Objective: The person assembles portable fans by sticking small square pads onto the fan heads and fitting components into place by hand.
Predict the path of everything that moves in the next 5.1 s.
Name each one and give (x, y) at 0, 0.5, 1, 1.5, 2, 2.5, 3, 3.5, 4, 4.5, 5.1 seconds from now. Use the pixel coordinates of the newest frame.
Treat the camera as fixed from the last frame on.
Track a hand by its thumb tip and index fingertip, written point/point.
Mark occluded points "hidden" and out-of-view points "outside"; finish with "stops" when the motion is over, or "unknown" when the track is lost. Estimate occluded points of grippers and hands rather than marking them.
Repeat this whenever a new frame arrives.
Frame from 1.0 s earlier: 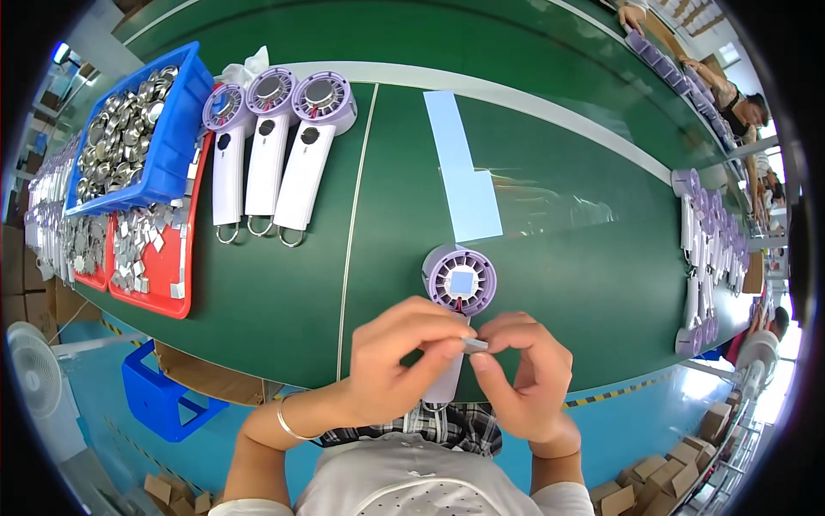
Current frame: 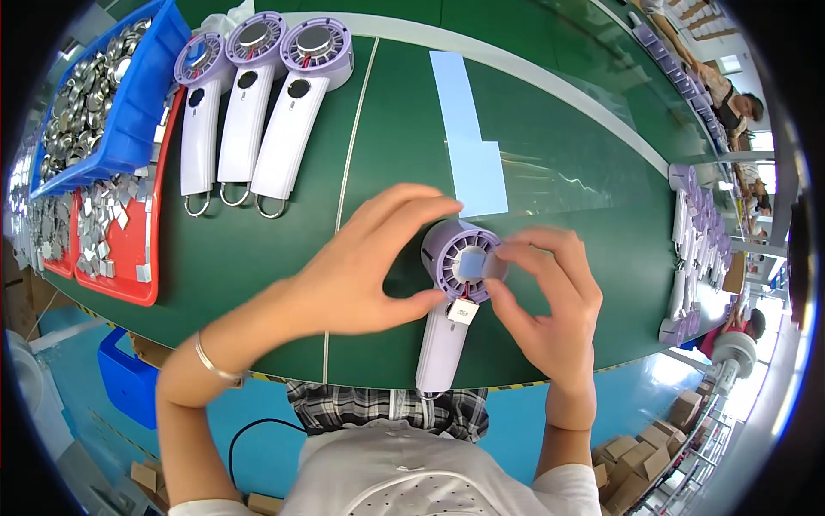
small gray metal square plate: (494, 264) (481, 271) (481, 271) (473, 275) (474, 273) (467, 279) (471, 280) (468, 282) (468, 281) (470, 277) hidden
small blue square pad: (490, 150) (490, 150) (490, 150) (490, 150) (490, 150) (490, 150) (490, 150) (486, 148) (498, 150) (464, 284) (457, 274)
left hand: (432, 291)/(451, 204) (451, 309)/(488, 229) (454, 312)/(488, 229) (452, 312)/(488, 232) (449, 310)/(486, 231) (449, 319)/(472, 238) (453, 321)/(471, 239) (453, 321)/(470, 237) (450, 320)/(470, 240) (445, 319)/(477, 235) unknown
right hand: (495, 283)/(506, 256) (481, 287)/(489, 262) (484, 288)/(487, 262) (481, 290)/(485, 266) (478, 292)/(484, 268) (515, 153)/(514, 143) (505, 153)/(508, 143) (502, 151)/(505, 147) (511, 161)/(525, 147) (481, 298)/(507, 287) (474, 288)/(490, 278)

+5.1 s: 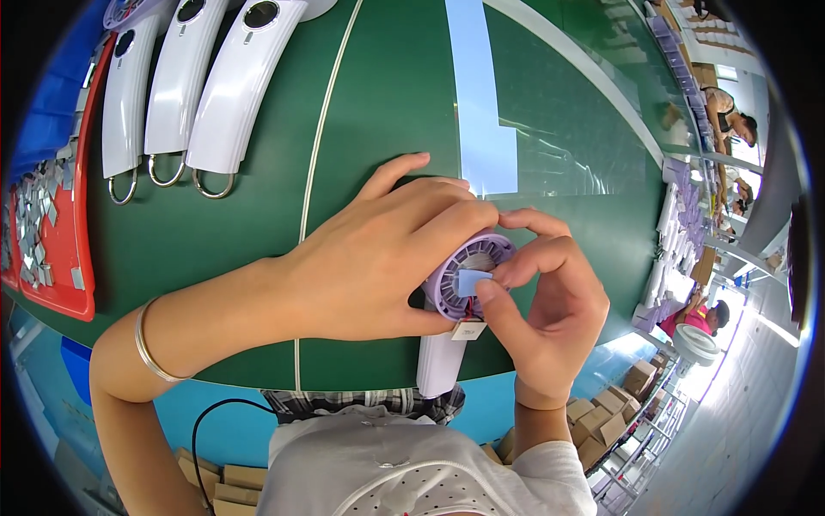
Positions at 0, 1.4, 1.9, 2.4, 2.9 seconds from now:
purple and white handheld fan: hidden (454, 309) (452, 304) (406, 264) (408, 264)
small blue square pad: (473, 283) (481, 280) (475, 273) (423, 256) (446, 260)
right hand: (479, 288)/(502, 281) (480, 292)/(504, 280) (469, 325)/(459, 325) (433, 332)/(445, 317) (445, 345)/(456, 325)

